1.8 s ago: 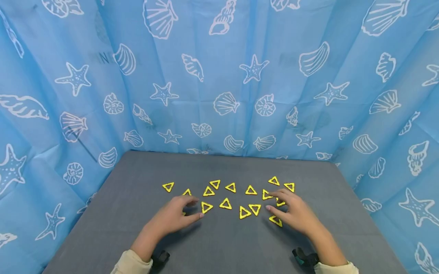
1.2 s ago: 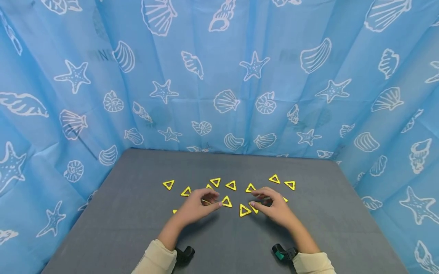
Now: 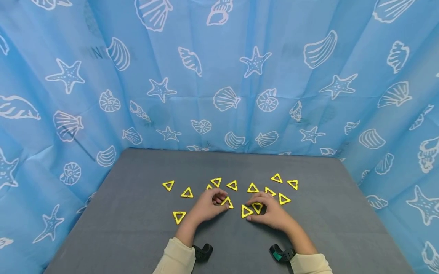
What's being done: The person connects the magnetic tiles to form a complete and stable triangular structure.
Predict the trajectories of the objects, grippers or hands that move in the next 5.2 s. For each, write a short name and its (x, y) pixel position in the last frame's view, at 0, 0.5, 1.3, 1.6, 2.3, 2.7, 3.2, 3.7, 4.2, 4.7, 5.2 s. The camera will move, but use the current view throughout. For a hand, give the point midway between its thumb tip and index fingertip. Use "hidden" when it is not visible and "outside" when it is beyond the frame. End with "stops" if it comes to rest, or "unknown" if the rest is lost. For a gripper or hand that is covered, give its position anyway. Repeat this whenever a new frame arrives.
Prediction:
yellow and red triangular magnetic tile: (246, 212) (246, 211) (245, 211) (245, 209) (238, 208) (236, 207) stops
left hand: (232, 201) (231, 202) (232, 207) (232, 208) (232, 209) (232, 209) (232, 209) (229, 200) (210, 198) (207, 204) (208, 205)
right hand: (250, 211) (250, 213) (250, 212) (250, 210) (244, 208) (242, 209) (238, 206) stops

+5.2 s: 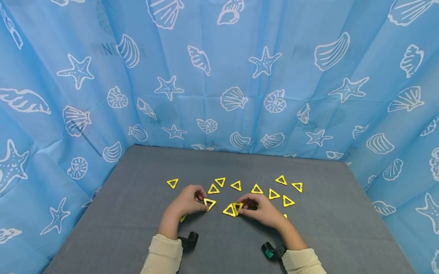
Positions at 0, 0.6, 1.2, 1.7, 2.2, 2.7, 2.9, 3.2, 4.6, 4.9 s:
yellow and red triangular magnetic tile: (209, 204) (215, 201) (225, 204) (226, 206) (228, 207) stops
left hand: (212, 205) (217, 201) (228, 203) (230, 204) (232, 206) (233, 207) stops
right hand: (242, 207) (242, 207) (242, 207) (240, 207) (239, 207) (238, 207) (237, 209) (237, 210) (252, 201) (263, 202)

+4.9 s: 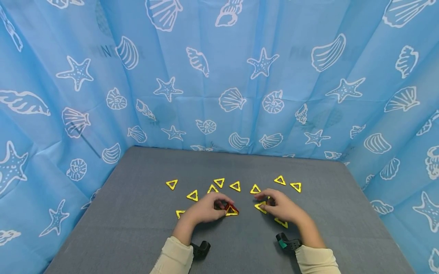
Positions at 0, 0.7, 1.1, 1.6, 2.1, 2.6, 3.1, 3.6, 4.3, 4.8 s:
yellow and red triangular magnetic tile: (261, 207) (261, 210) (256, 211) (244, 212) (238, 211) (237, 212) (237, 212) (236, 211) stops
right hand: (262, 202) (265, 211) (259, 212) (247, 214) (243, 212) (246, 214) (245, 214) (241, 210) (237, 209) (236, 209)

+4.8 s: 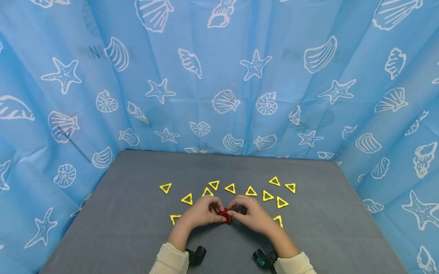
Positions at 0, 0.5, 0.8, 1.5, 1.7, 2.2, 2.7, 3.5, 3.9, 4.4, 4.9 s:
yellow and red triangular magnetic tile: (207, 193) (207, 193) (207, 193) (207, 193) (207, 193) (207, 193) (207, 193) (208, 194) (210, 196) (212, 198) (214, 200)
yellow and red triangular magnetic tile: (230, 188) (230, 188) (230, 188) (230, 188) (230, 188) (230, 188) (230, 188) (230, 191) (230, 194) (228, 196) (226, 198)
left hand: (228, 217) (230, 217) (229, 217) (218, 205) (214, 197) (214, 194) (213, 189) (214, 194) (216, 196) (218, 199) (221, 201)
right hand: (232, 212) (231, 213) (231, 213) (244, 202) (244, 198) (238, 189) (238, 185) (237, 190) (238, 195) (236, 196) (234, 197)

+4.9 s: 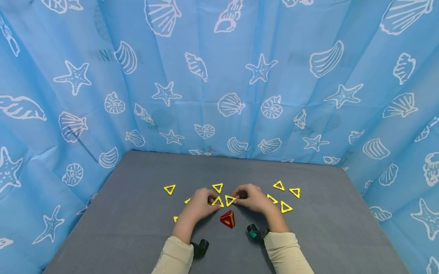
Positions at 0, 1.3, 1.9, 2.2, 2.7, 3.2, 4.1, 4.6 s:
yellow and red triangular magnetic tile: (230, 200) (225, 200) (224, 200) (222, 198) stops
yellow and red triangular magnetic tile: (253, 195) (253, 195) (253, 195) (253, 195) (253, 195) (254, 197) (250, 198) (245, 199)
right hand: (237, 200) (228, 199) (233, 195) (244, 190) (255, 192) (259, 195) (256, 199) (251, 200)

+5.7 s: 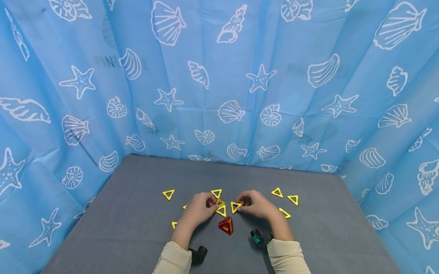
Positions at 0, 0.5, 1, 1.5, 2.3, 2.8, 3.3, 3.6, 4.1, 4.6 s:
yellow and red triangular magnetic tile: (235, 206) (231, 208) (230, 207) (228, 207) (227, 207) stops
right hand: (241, 207) (237, 208) (235, 206) (232, 205) (246, 199) (262, 198) (274, 206) (276, 210) (275, 210) (267, 209)

